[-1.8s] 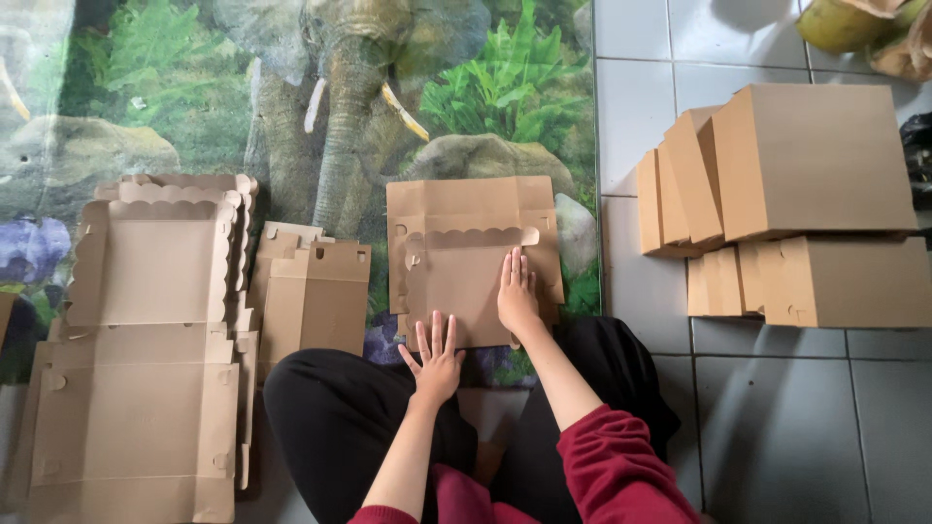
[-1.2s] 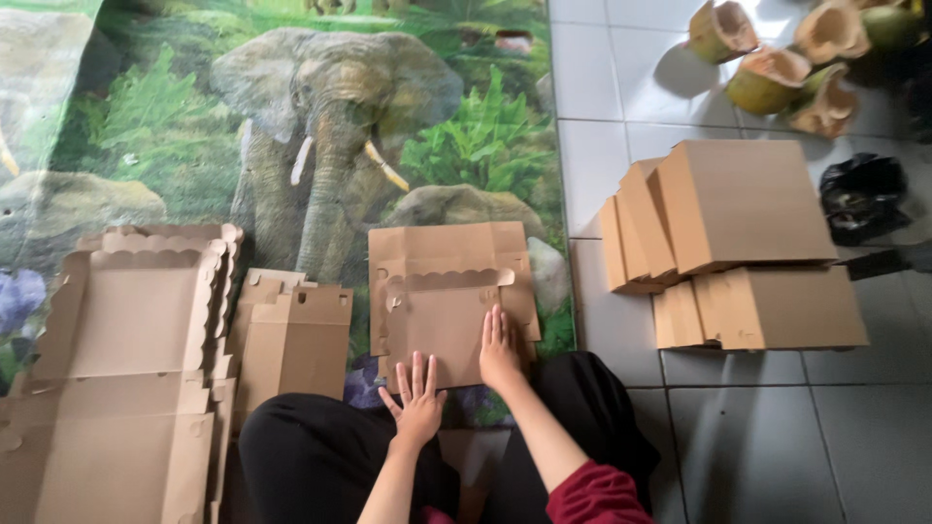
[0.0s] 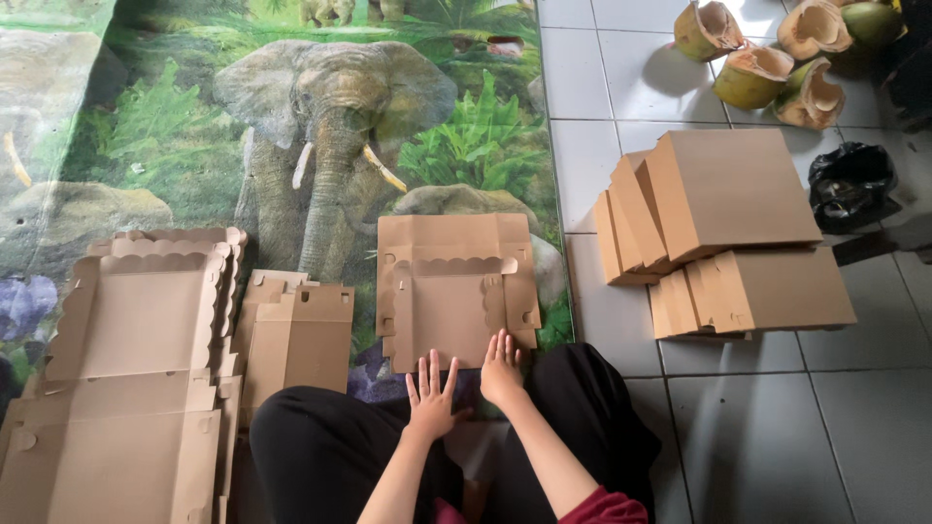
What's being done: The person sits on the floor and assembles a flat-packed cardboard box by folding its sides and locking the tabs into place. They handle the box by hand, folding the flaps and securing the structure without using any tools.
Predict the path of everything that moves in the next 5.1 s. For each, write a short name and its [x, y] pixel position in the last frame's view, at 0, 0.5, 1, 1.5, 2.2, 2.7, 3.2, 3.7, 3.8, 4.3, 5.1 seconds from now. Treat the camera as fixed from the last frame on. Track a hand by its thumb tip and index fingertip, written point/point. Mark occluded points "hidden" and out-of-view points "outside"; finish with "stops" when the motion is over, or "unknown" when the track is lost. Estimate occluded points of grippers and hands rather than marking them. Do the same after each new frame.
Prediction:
left hand: [472, 412]/[456, 360] [470, 434]/[454, 358] [470, 430]/[452, 356] [464, 412]/[455, 357] [472, 432]/[453, 354] [471, 426]/[452, 355] [471, 428]/[452, 354] [463, 417]/[453, 358] [466, 419]/[453, 358] [473, 433]/[453, 351] [445, 402]/[452, 351]
right hand: [495, 370]/[496, 336] [500, 313]/[494, 283] [496, 336]/[492, 302] [493, 370]/[495, 339] [494, 305]/[490, 270] [487, 344]/[493, 310] [501, 288]/[511, 257] [470, 286]/[485, 258] [471, 279]/[486, 253] [472, 291]/[488, 266] [470, 284]/[484, 258]

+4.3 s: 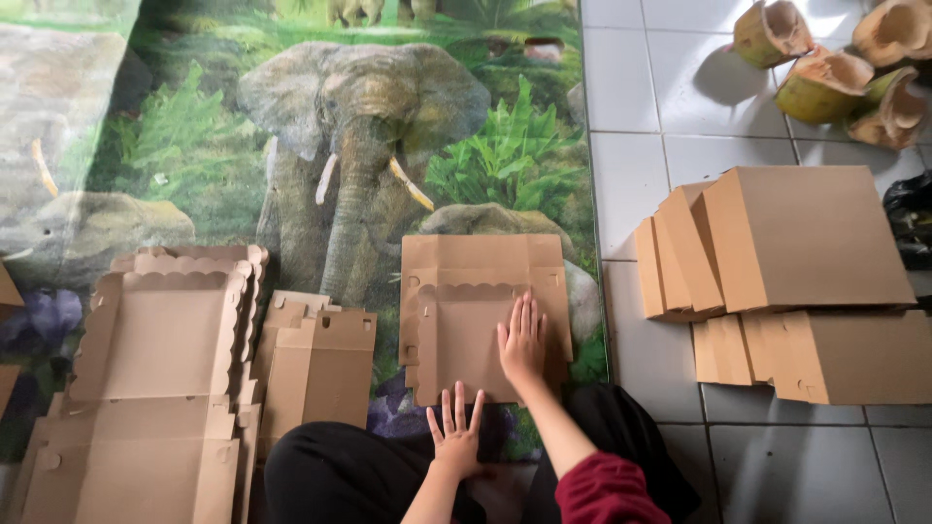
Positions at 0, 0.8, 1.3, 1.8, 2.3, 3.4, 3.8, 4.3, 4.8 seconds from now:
left hand: [496, 472]/[479, 392] [469, 446]/[478, 390] [476, 445]/[478, 391] [473, 449]/[476, 392] [470, 430]/[476, 396] [468, 437]/[450, 399] [458, 439]/[451, 402] [463, 474]/[454, 415] [456, 475]/[454, 412]
right hand: [500, 325]/[519, 299] [499, 316]/[515, 290] [492, 296]/[515, 268] [494, 332]/[514, 306] [482, 390]/[504, 360] [487, 423]/[506, 381] [470, 424]/[453, 395] [449, 400]/[432, 368] [459, 359]/[435, 322]

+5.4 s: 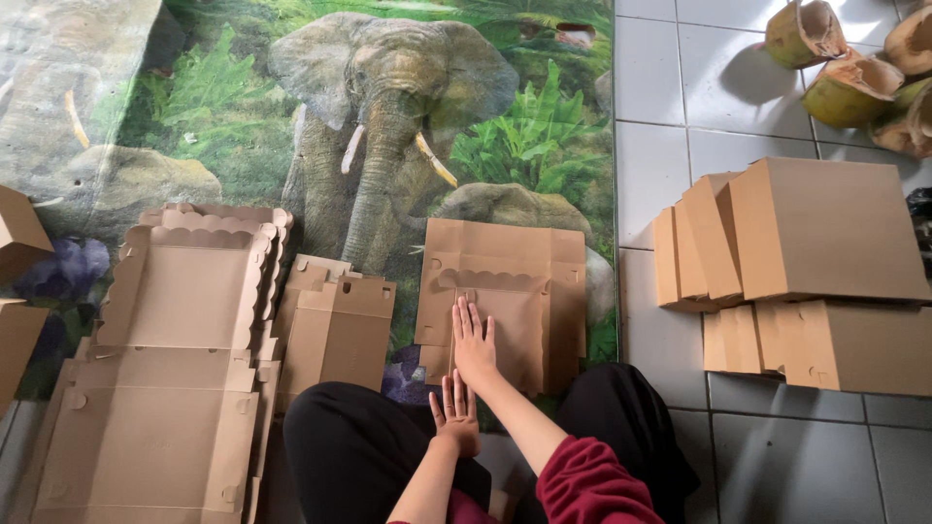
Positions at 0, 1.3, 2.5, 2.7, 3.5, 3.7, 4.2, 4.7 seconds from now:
right hand: [461, 348]/[456, 306] [466, 325]/[453, 288] [452, 375]/[451, 338] [471, 366]/[450, 319] [464, 341]/[452, 303] [443, 334]/[444, 327] [445, 314]/[416, 283] [472, 316]/[459, 281]

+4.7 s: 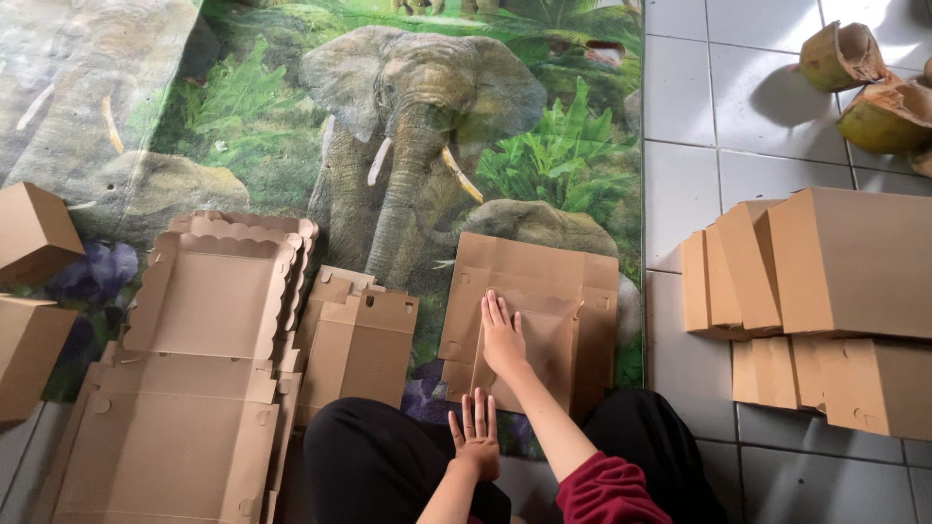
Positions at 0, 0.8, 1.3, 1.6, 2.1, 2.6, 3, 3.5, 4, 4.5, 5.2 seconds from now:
right hand: [496, 335]/[484, 298] [492, 325]/[488, 287] [490, 345]/[486, 311] [482, 384]/[483, 332] [499, 337]/[481, 306] [495, 316]/[486, 281] [490, 339]/[487, 306] [481, 380]/[483, 335] [482, 389]/[479, 359] [502, 357]/[476, 319] [484, 379]/[473, 338]

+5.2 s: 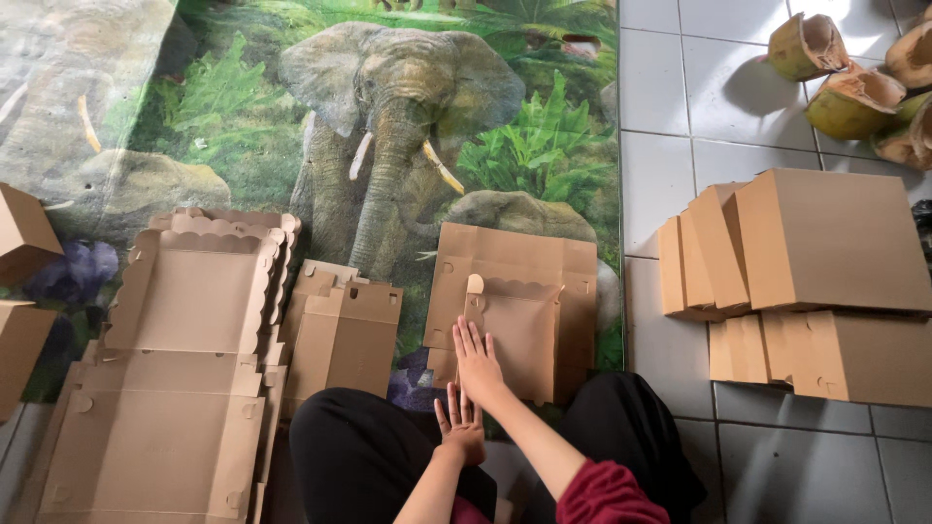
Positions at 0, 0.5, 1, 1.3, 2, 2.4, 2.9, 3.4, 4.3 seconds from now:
left hand: [471, 446]/[476, 397] [477, 446]/[482, 396] [488, 418]/[457, 372] [465, 381]/[454, 378] [476, 404]/[484, 379] [491, 395]/[460, 364] stops
right hand: [468, 367]/[455, 327] [462, 394]/[459, 364] [537, 404]/[528, 371] [540, 423]/[545, 384] [544, 410]/[566, 382] [550, 404]/[565, 371] [535, 323]/[534, 284] [531, 334]/[531, 302] [524, 329]/[540, 300]

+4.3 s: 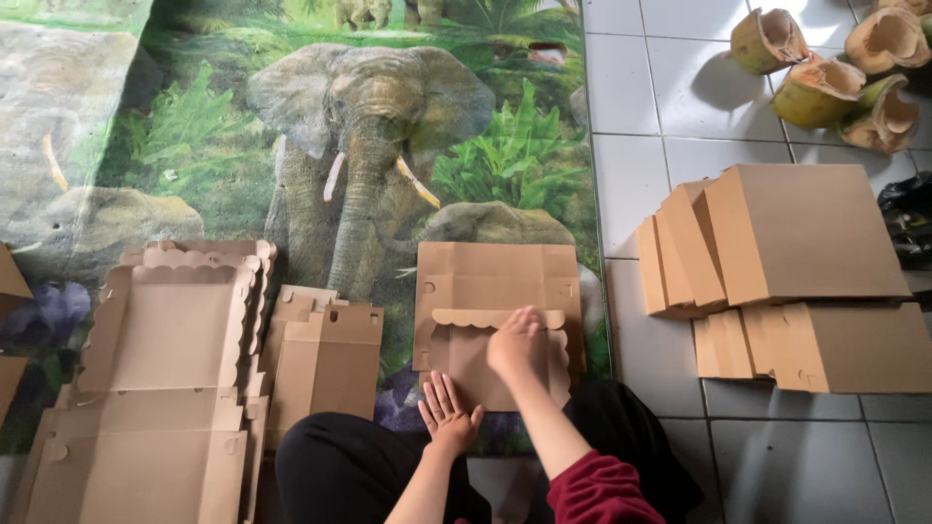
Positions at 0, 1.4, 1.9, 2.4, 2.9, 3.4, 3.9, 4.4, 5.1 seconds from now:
left hand: [482, 408]/[443, 377] [496, 448]/[443, 377] stops
right hand: [507, 339]/[520, 308] [537, 332]/[551, 309] [458, 330]/[450, 299] [451, 355]/[445, 319] [453, 351]/[446, 312] [501, 355]/[482, 307] [543, 354]/[528, 305] [544, 349]/[531, 306] [491, 345]/[494, 317]

